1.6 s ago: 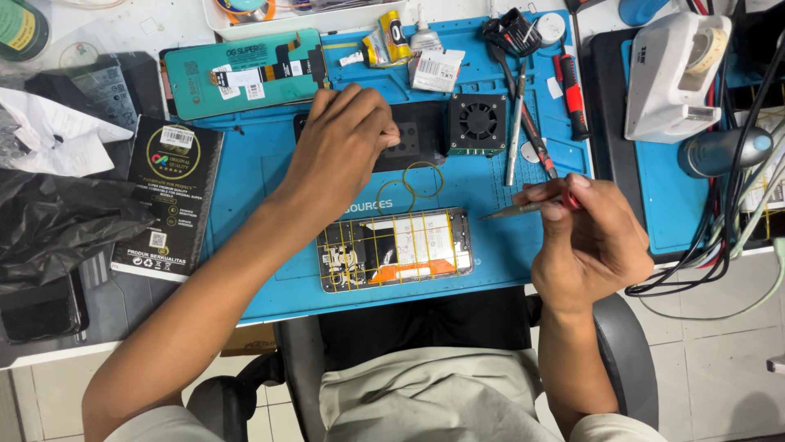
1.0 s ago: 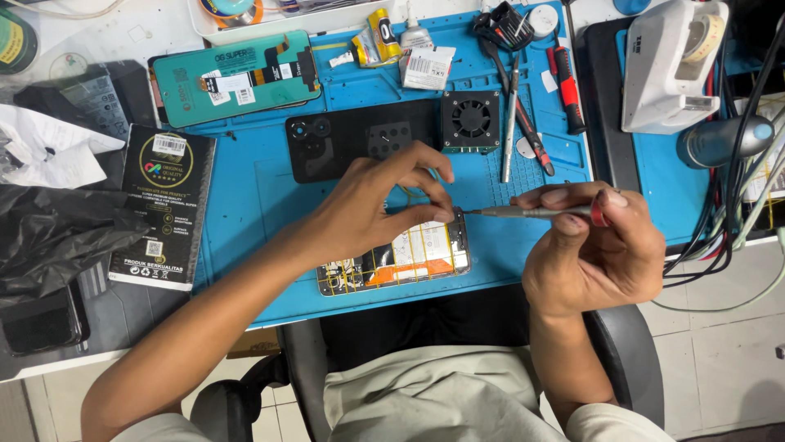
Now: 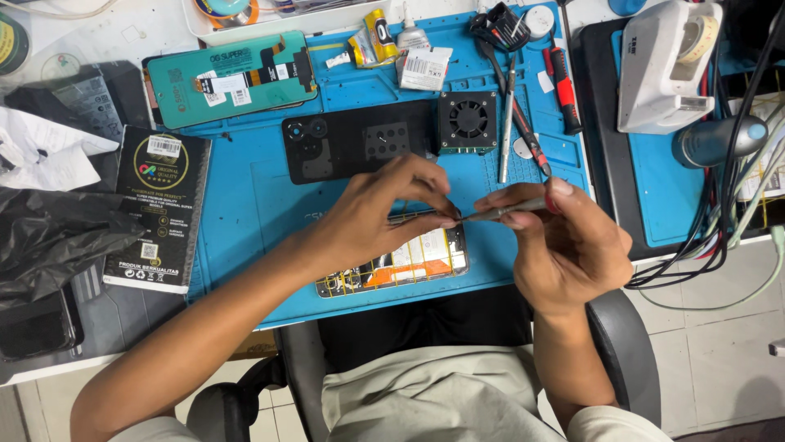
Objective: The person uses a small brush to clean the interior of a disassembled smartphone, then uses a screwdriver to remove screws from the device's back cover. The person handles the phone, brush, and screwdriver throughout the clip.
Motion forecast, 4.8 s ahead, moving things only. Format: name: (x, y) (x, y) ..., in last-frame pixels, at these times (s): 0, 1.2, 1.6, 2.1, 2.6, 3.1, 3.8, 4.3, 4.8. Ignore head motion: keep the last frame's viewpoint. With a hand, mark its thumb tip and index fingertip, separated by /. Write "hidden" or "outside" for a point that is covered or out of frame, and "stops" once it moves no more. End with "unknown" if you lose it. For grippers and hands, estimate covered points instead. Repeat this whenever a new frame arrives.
silver screwdriver with red cap: (510, 210) (486, 239) (488, 237) (485, 242) (480, 250) (479, 248) (521, 218) (520, 211) (480, 209)
left hand: (449, 229)/(440, 187) (393, 129)/(380, 110) (379, 138)/(379, 129) (380, 143)/(375, 138) (393, 153)/(380, 146) (418, 171)/(412, 162) (467, 236)/(452, 218) stops
right hand: (517, 204)/(550, 173) (485, 231)/(493, 213) (485, 234)/(492, 220) (495, 238)/(492, 226) (465, 265)/(479, 240) (486, 249)/(488, 238) (559, 205)/(582, 191) (557, 192)/(573, 170) (491, 187)/(495, 171)

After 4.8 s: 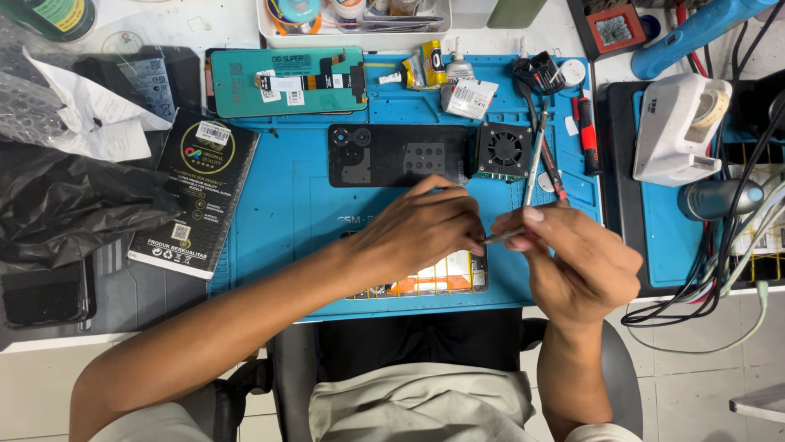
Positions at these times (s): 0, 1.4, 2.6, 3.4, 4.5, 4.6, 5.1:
silver screwdriver with red cap: (512, 233) (505, 304) (518, 309) (558, 264) (547, 244) (547, 245) (516, 270)
left hand: (479, 257)/(471, 243) (460, 203)/(456, 197) (458, 203)/(455, 197) (482, 255)/(480, 207) (479, 253)/(472, 221) (478, 250)/(475, 217) (480, 256)/(487, 205)
right hand: (521, 215)/(533, 200) (512, 313)/(515, 306) (512, 298)/(531, 290) (596, 261)/(642, 253) (569, 232)/(601, 219) (571, 231)/(599, 220) (532, 259)/(541, 238)

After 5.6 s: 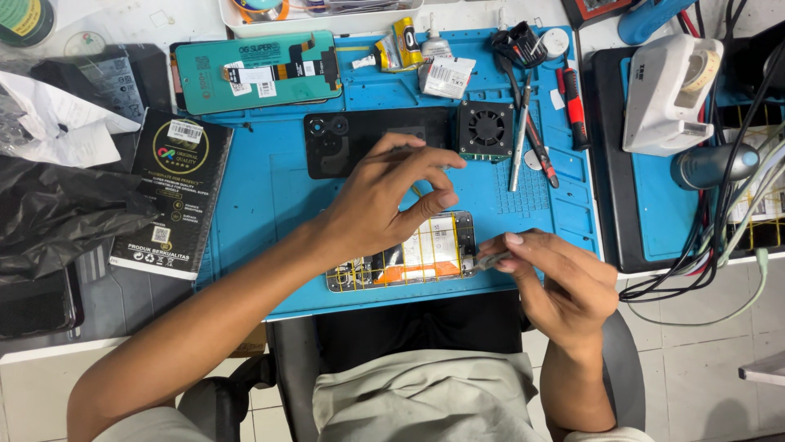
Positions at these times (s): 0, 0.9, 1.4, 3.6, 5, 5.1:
silver screwdriver with red cap: (492, 259) (494, 270) (480, 280) (498, 268) (574, 127) (573, 124)
left hand: (456, 203)/(460, 168) (453, 187)/(454, 160) (375, 93)/(409, 92) outside (350, 274)/(328, 164) (349, 274)/(331, 162)
right hand: (510, 248)/(513, 230) (477, 288)/(498, 255) (480, 284)/(473, 282) (487, 266)/(492, 252) (571, 144)/(571, 131) (560, 147)/(566, 130)

